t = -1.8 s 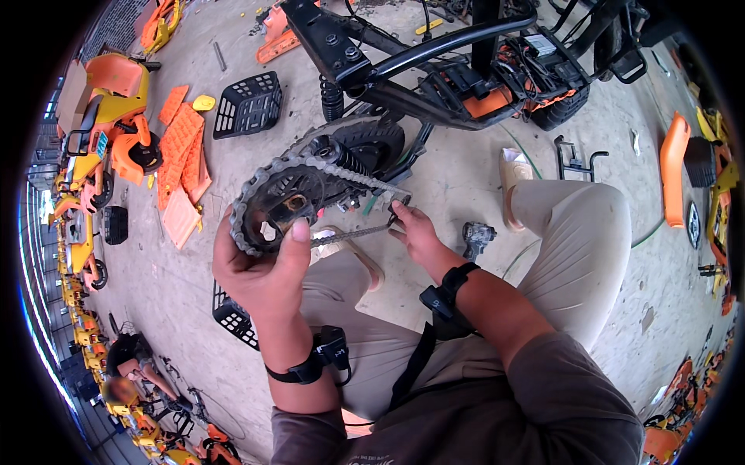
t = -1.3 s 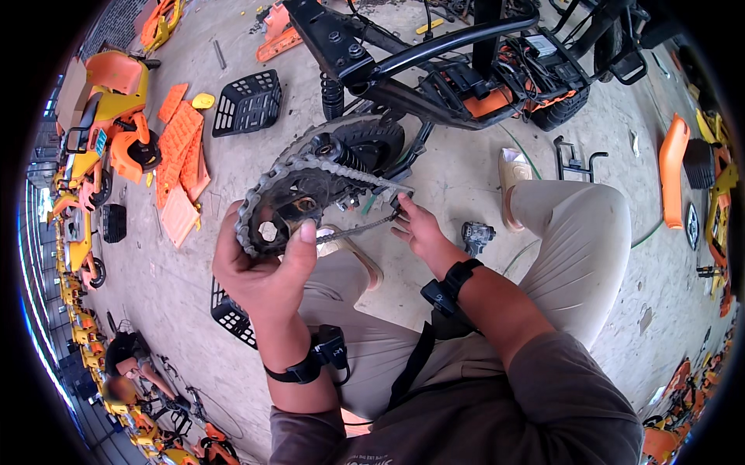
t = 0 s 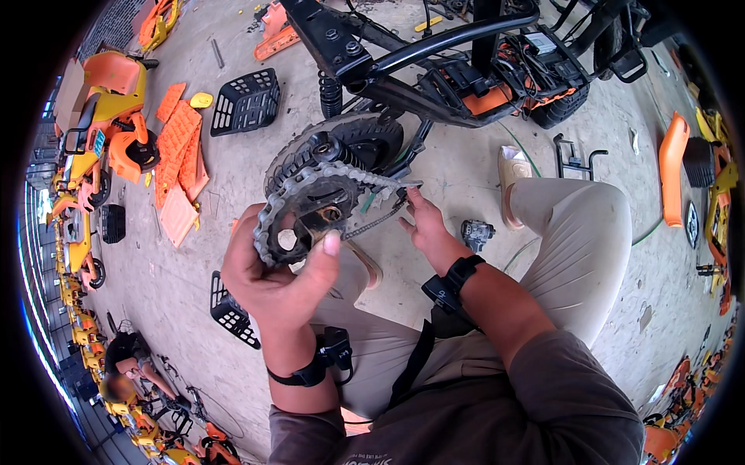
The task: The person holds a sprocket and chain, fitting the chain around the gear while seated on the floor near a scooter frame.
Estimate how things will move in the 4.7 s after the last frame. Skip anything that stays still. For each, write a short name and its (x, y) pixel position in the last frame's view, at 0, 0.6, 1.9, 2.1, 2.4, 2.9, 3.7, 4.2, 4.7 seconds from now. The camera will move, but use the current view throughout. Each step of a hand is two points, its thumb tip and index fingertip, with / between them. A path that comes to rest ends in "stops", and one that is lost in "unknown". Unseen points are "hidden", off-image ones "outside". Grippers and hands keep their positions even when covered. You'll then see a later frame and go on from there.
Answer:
dark metal sprocket with hub: (314, 214) (310, 211) (314, 197) (312, 196) (296, 195) (295, 180) (231, 185) outside outside
silver roller chain: (357, 174) (355, 173) (359, 161) (358, 159) (350, 160) (360, 156) (353, 133) (420, 75) (464, 82)
black toothed sprocket: (404, 196) (404, 195) (398, 220) (400, 219) (406, 215) (420, 208) (472, 173) (416, 182) (430, 188)
left hand: (331, 238)/(286, 217) (326, 233)/(283, 220) (329, 215)/(291, 206) (328, 211)/(288, 203) (312, 210)/(277, 197) (306, 190)/(279, 178) (233, 201)/(214, 187) (500, 22)/outside (594, 32)/outside
right hand: (410, 185)/(406, 194) (412, 185)/(407, 193) (389, 212)/(397, 217) (393, 213)/(415, 211) (395, 210)/(411, 205) (407, 199)/(425, 197) (459, 168)/(481, 158) (415, 172)/(418, 158) (436, 173)/(441, 157)

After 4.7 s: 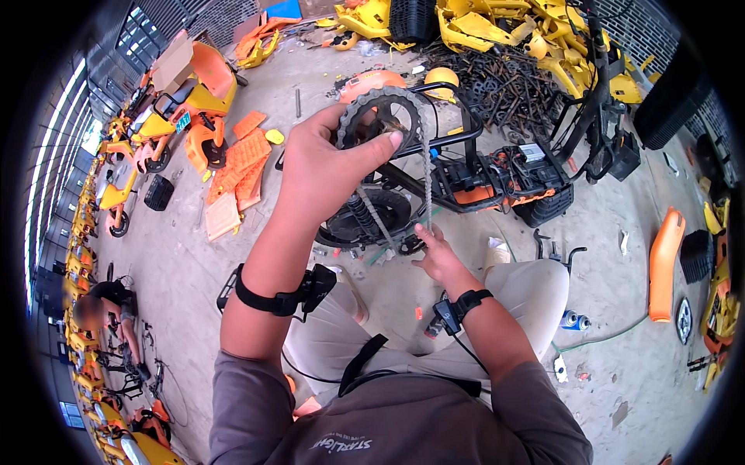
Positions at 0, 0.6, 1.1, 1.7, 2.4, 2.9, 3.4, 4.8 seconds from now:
dark metal sprocket with hub: (382, 123) (394, 181) (396, 223) (389, 227) (389, 232) (391, 237) (392, 237) (391, 231)
silver roller chain: (426, 169) (425, 197) (404, 209) (393, 219) (392, 225) (393, 229) (394, 229) (394, 223)
left hand: (395, 142)/(372, 124) (409, 195)/(393, 181) (403, 235)/(396, 223) (392, 241)/(387, 227) (391, 244)/(384, 231) (390, 249)/(385, 235) (391, 248)/(386, 234) (392, 242)/(386, 228)
right hand: (415, 228)/(430, 227) (459, 203)/(468, 195) (428, 211)/(423, 196) (411, 219)/(405, 203) (405, 246)/(401, 225) (405, 248)/(401, 229) (403, 249)/(401, 229) (413, 238)/(411, 221)

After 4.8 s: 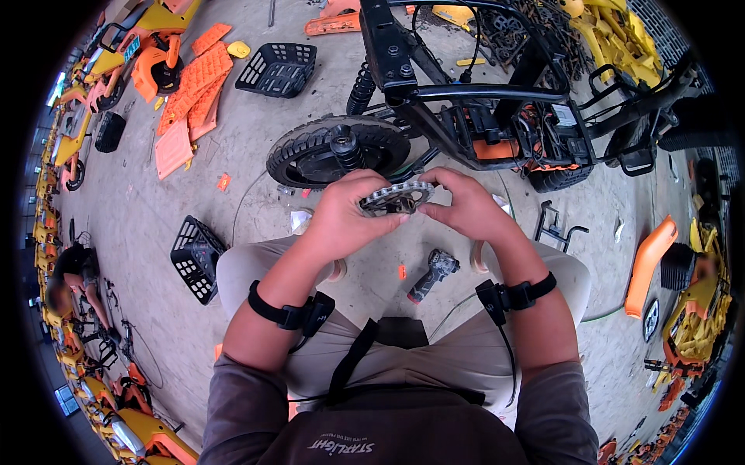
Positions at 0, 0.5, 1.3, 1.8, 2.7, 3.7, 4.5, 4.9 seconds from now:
dark metal sprocket with hub: (397, 200) (395, 202) (398, 202) (390, 197) (367, 179) (356, 179) (377, 190) (375, 196)
silver roller chain: (402, 188) (400, 187) (420, 184) (409, 180) (384, 153) (388, 150) (394, 170) (394, 176)
left hand: (400, 222)/(392, 199) (402, 224)/(390, 198) (409, 226)/(394, 198) (397, 224)/(381, 196) (381, 201)/(359, 178) (367, 201)/(346, 176) (384, 217)/(366, 191) (383, 221)/(365, 193)
right hand: (424, 211)/(424, 185) (442, 244)/(444, 239) (415, 255)/(406, 225) (404, 251)/(395, 221) (404, 255)/(386, 218) (419, 247)/(409, 207) (410, 247)/(395, 212) (412, 245)/(393, 214)

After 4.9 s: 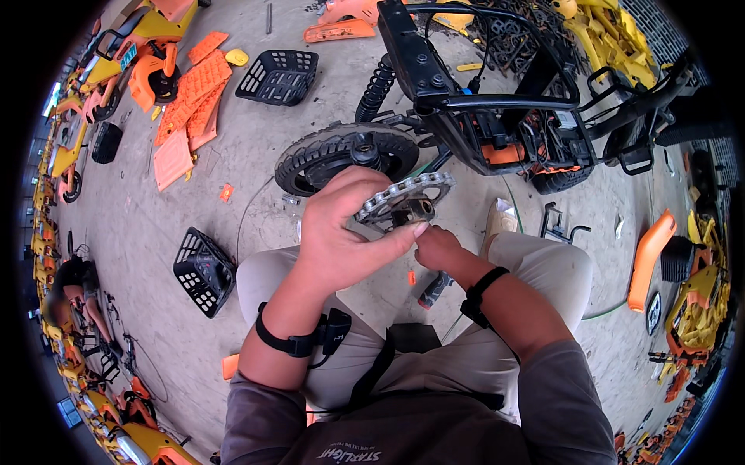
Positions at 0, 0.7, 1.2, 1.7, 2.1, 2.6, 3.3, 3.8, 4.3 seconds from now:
dark metal sprocket with hub: (405, 205) (408, 211) (417, 217) (419, 224) (374, 201) (260, 141) (266, 170) (273, 197) (306, 208)
silver roller chain: (410, 184) (413, 195) (420, 201) (418, 196) (398, 160) (358, 151) (382, 158) (397, 164) (436, 168)
black toothed sprocket: hidden hidden hidden hidden (415, 226) (440, 216) (493, 203) (526, 189) (569, 180)
left hand: (414, 230)/(396, 202) (413, 239)/(401, 204) (422, 251)/(406, 212) (427, 261)/(406, 218) (385, 237)/(348, 190) (252, 152)/(246, 138) (261, 176)/(265, 164) (272, 201)/(269, 185) (304, 225)/(299, 199)
right hand: (423, 252)/(404, 221) (416, 251)/(409, 235) (395, 235)/(422, 236) (397, 227)/(415, 229) (402, 223)/(424, 223) (419, 214)/(447, 210) (471, 214)/(505, 185) (504, 195)/(544, 173) (554, 173)/(580, 166)

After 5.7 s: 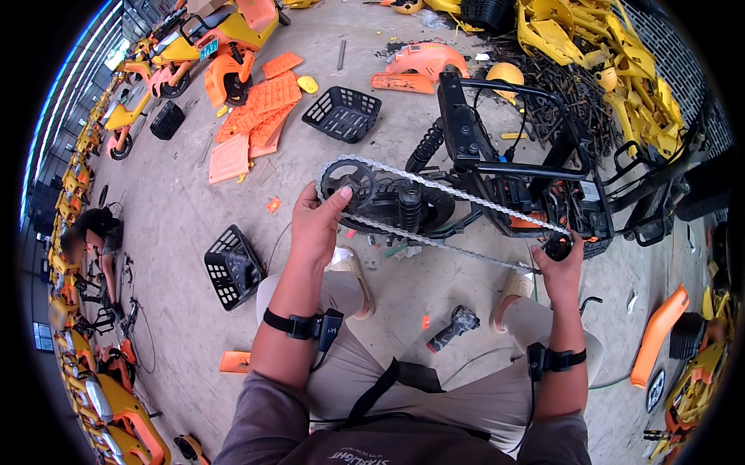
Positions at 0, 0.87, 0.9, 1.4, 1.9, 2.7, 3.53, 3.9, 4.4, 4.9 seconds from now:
dark metal sprocket with hub: (348, 184) (334, 181) (333, 180) (323, 181) (325, 180) (338, 187) (335, 186) (348, 189) (347, 186) (341, 187)
silver roller chain: (448, 191) (446, 196) (446, 197) (439, 197) (441, 196) (458, 195) (457, 195) (467, 195) (468, 194) (456, 206)
black toothed sprocket: (558, 245) (544, 246) (542, 246) (535, 251) (534, 254) (564, 251) (561, 253) (566, 253) (573, 247) (554, 263)
left hand: (346, 188)/(342, 177) (332, 189)/(326, 170) (330, 188)/(324, 169) (319, 186)/(314, 171) (322, 188)/(317, 168) (334, 195)/(332, 173) (332, 191)/(329, 173) (343, 188)/(342, 179) (342, 191)/(338, 176) (341, 196)/(333, 167)
right hand: (535, 250)/(569, 231) (523, 246)/(557, 237) (520, 247)/(554, 236) (525, 248)/(544, 236) (526, 251)/(545, 236) (556, 247)/(567, 235) (560, 252)/(568, 237) (566, 251)/(568, 238) (573, 246)/(577, 233) (554, 268)/(559, 247)

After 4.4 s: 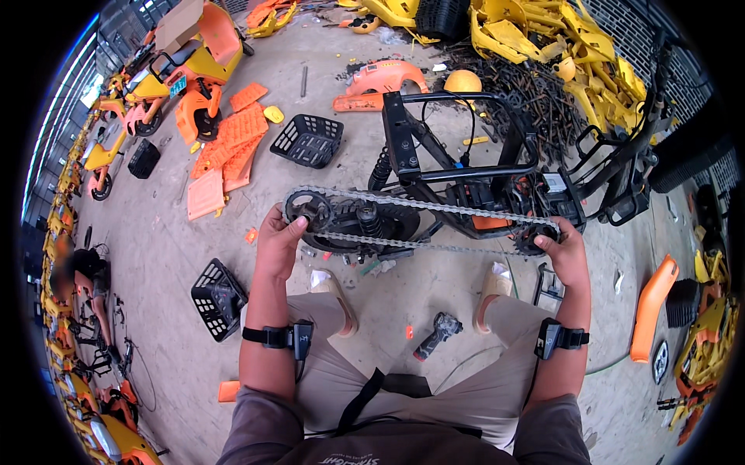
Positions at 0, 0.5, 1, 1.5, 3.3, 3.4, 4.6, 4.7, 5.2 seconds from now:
silver roller chain: (421, 205) (411, 217) (408, 212) (417, 213) (412, 216) (413, 215) (417, 211) (419, 206) (417, 193)
black toothed sprocket: (537, 238) (519, 257) (526, 248) (530, 241) (529, 250) (530, 251) (532, 248) (537, 245) (541, 223)
left hand: (304, 217)/(300, 203) (303, 221)/(295, 196) (306, 225)/(296, 197) (297, 226)/(286, 198) (304, 222)/(296, 201) stops
right hand: (536, 238)/(539, 225) (521, 262)/(523, 241) (527, 253)/(529, 235) (531, 246)/(534, 224) (527, 254)/(529, 237) (527, 254)/(528, 237) (550, 224)/(528, 231) (558, 223)/(536, 229) (564, 210)/(537, 207)

